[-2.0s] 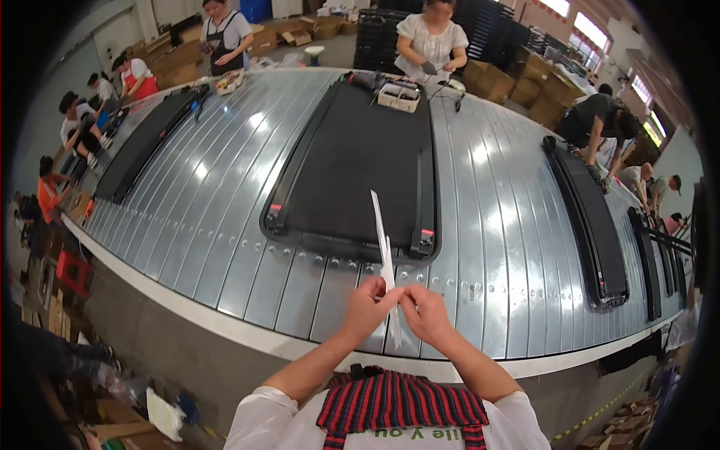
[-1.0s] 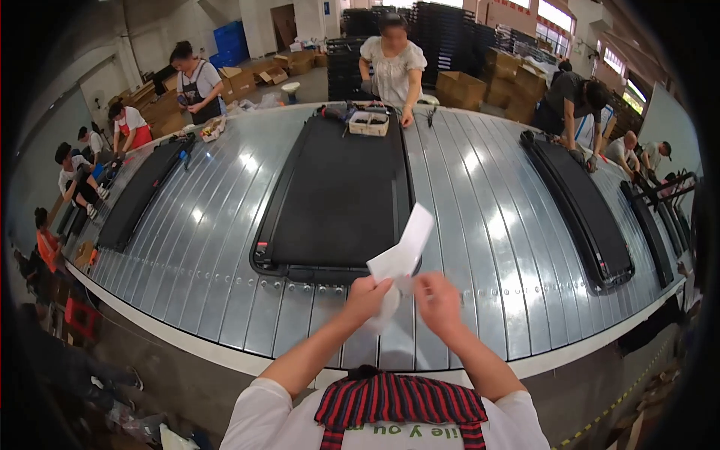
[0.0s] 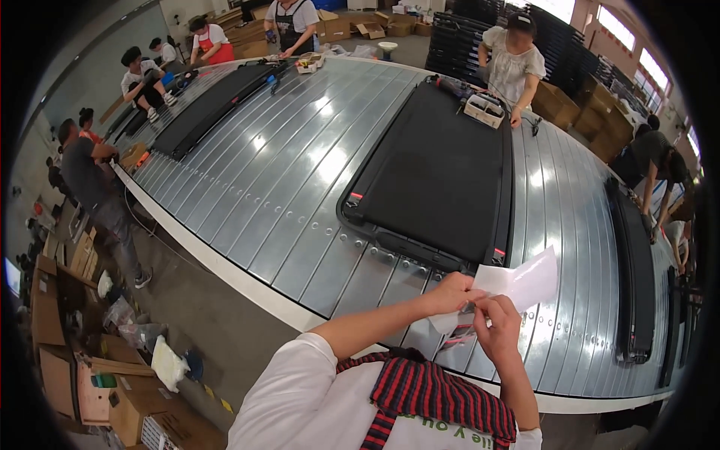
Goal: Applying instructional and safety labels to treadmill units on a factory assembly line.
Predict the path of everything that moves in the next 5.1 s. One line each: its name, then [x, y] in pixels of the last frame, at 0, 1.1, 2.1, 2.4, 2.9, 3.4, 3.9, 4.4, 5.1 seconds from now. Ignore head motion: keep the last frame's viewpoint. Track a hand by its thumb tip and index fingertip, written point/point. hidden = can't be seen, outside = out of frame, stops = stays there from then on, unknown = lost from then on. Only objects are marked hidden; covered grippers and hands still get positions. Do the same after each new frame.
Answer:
white sticker backing sheets: [501, 292] [473, 283] [476, 283] [476, 282] [476, 284] [477, 269] [458, 223] [350, 172] [313, 155]
QR code label: hidden hidden hidden hidden hidden hidden hidden [386, 231] [346, 206]
red and black warning label: hidden hidden hidden hidden hidden hidden [453, 251] [328, 196] [307, 202]
left hand: [482, 295]/[478, 300] [468, 260]/[470, 260] [475, 260]/[475, 259] [474, 259]/[477, 259] [475, 262]/[478, 262] [475, 250]/[469, 248] [439, 231]/[442, 229] [329, 209]/[334, 198] [302, 212]/[316, 200]
right hand: [480, 311]/[480, 306] [503, 241]/[504, 245] [499, 239]/[498, 243] [499, 239]/[499, 243] [494, 242]/[500, 245] [520, 234]/[531, 233] [452, 274]/[455, 269] [386, 226]/[403, 206] [362, 210]/[372, 193]

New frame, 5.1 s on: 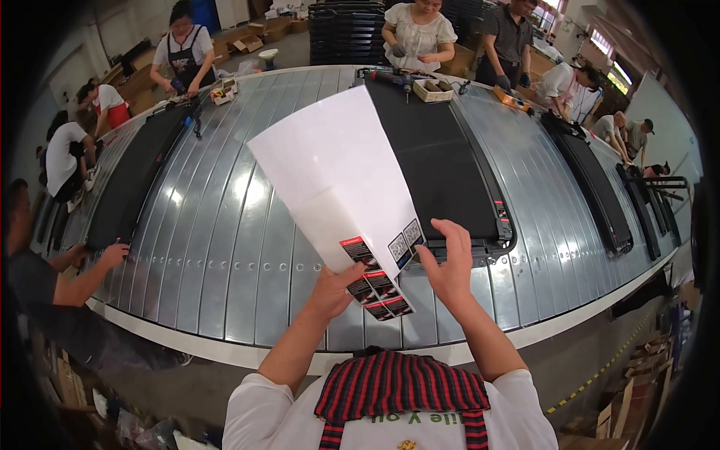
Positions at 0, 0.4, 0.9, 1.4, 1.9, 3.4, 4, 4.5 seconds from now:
white sticker backing sheets: [343, 197] [314, 207] [296, 207] [341, 203] [350, 227] [347, 290] [343, 288] [349, 262]
QR code label: [406, 242] hidden hidden hidden [336, 275] [373, 219] stops
red and black warning label: [358, 252] [346, 271] [328, 281] [334, 244] hidden hidden hidden hidden
left hand: [361, 266]/[364, 245] [352, 282]/[358, 259] [327, 290]/[341, 267] [331, 259]/[336, 255] [351, 274]/[354, 268] [324, 274]/[328, 275] [323, 271]/[328, 271] [334, 247]/[337, 245]
right hand: [430, 241]/[441, 223] [382, 281]/[383, 270] [363, 279]/[363, 275] [382, 248]/[383, 245] [347, 264]/[344, 257] [378, 215]/[380, 218] stops

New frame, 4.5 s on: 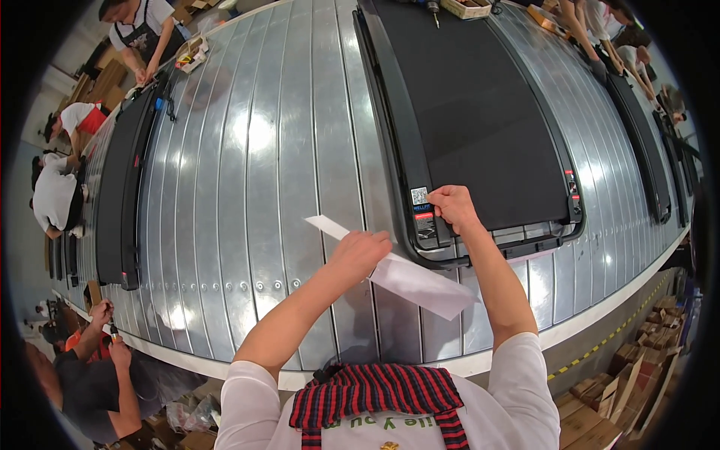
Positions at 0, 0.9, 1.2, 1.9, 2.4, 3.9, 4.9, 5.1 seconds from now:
white sticker backing sheets: [396, 274] [387, 333] [249, 335] [229, 414] outside outside outside outside
QR code label: [421, 199] [432, 195] [447, 181] [481, 149] stops
red and black warning label: hidden hidden [276, 374] [260, 432] outside outside outside outside
left hand: [375, 256]/[379, 252] [343, 331]/[343, 328] [282, 389]/[278, 375] [265, 443]/[265, 433] outside outside outside outside
right hand: [429, 199]/[429, 200] [430, 221]/[429, 203] [423, 192]/[425, 174] [266, 435]/[254, 426] outside outside outside outside

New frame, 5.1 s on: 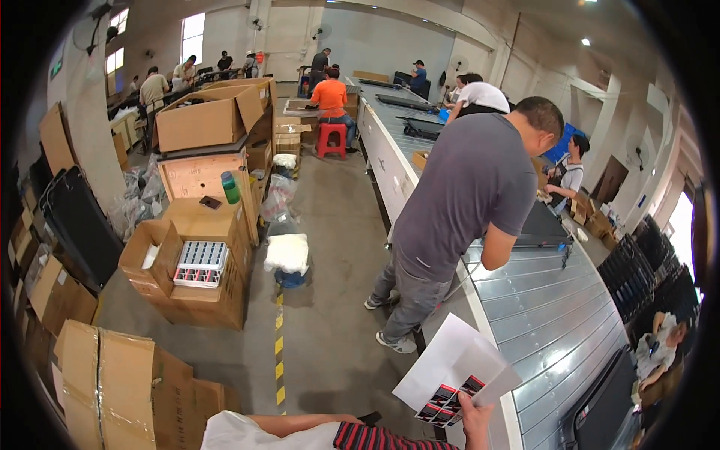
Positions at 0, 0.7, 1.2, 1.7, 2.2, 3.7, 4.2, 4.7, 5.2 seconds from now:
white sticker backing sheets: [453, 372] [459, 400] [466, 412] [465, 413] [474, 397] [485, 406] [510, 416] [509, 404] [496, 391]
red and black warning label: [471, 386] [474, 413] [476, 425] [475, 425] [486, 415] [492, 426] [513, 435] [512, 421] [501, 407]
left hand: [358, 437]/[363, 433] [369, 441]/[372, 437] [371, 444]/[375, 440] [388, 423]/[392, 421] [408, 365]/[416, 365] outside outside [561, 431]/[562, 432] [541, 402]/[542, 406]
right hand: [461, 395]/[470, 385] [465, 421]/[467, 416] [468, 432]/[468, 427] [466, 432]/[469, 427] [475, 419]/[484, 410] [482, 428]/[488, 423] [505, 437]/[512, 432] [504, 423]/[510, 419] [493, 409]/[500, 405]

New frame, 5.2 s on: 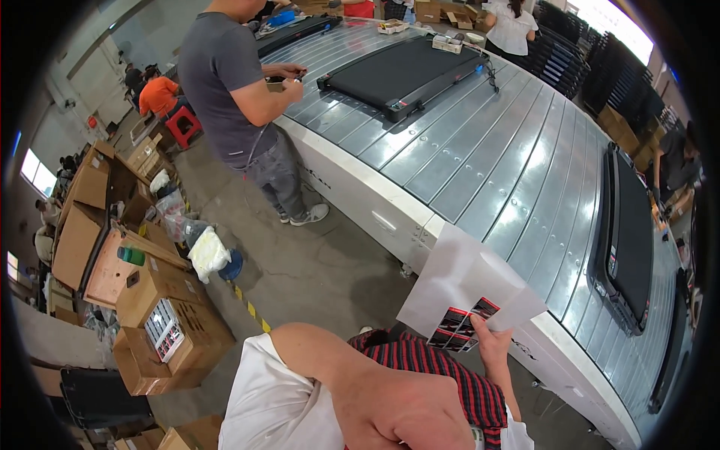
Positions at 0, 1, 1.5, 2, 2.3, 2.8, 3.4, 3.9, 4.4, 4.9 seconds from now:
white sticker backing sheets: [466, 290] [456, 288] [456, 288] [453, 285] [450, 286] [449, 280] [436, 263] [459, 210] [484, 167] [427, 140]
red and black warning label: [485, 308] [474, 306] [474, 306] [471, 302] [466, 302] [461, 300] [449, 283] [473, 228] [498, 179] [438, 140]
left hand: outside outside outside outside outside [363, 251]/[374, 268] [363, 266]/[366, 275] [384, 230]/[390, 235] [394, 168]/[402, 170] [415, 142]/[417, 143]
right hand: [474, 318]/[482, 305] [464, 315]/[469, 303] [465, 314]/[470, 303] [461, 312]/[466, 301] [457, 311]/[463, 302] [452, 307]/[457, 297] [441, 286]/[446, 280] [464, 231]/[468, 224] [486, 187]/[489, 181] [437, 155]/[442, 155]

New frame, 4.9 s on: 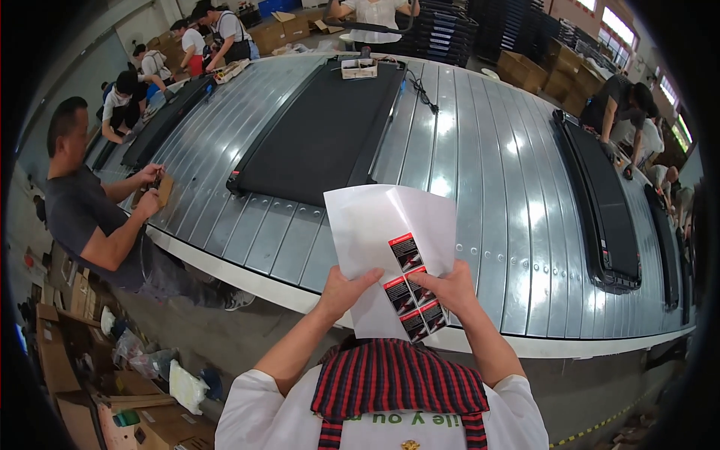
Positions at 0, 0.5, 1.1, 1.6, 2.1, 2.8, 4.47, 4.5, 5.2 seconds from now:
white sticker backing sheets: [391, 256] [366, 254] [344, 256] [360, 243] [361, 224] [327, 229] [275, 192] [272, 193] [280, 183]
red and black warning label: [405, 251] [371, 252] [358, 270] [371, 262] [364, 243] [343, 250] [283, 217] [284, 219] [313, 202]
left hand: [379, 271]/[377, 261] [345, 262]/[348, 255] [342, 268]/[347, 266] [351, 262]/[356, 264] [345, 243]/[347, 238] [329, 243]/[336, 246] [266, 204]/[279, 213] [269, 209]/[282, 217] [266, 191]/[275, 202]
right hand: [414, 277]/[418, 268] [390, 264]/[393, 254] [367, 280]/[370, 270] [364, 275]/[371, 264] [364, 253]/[365, 247] [338, 253]/[343, 245] [279, 229]/[284, 225] [277, 229]/[283, 224] [316, 211]/[317, 209]

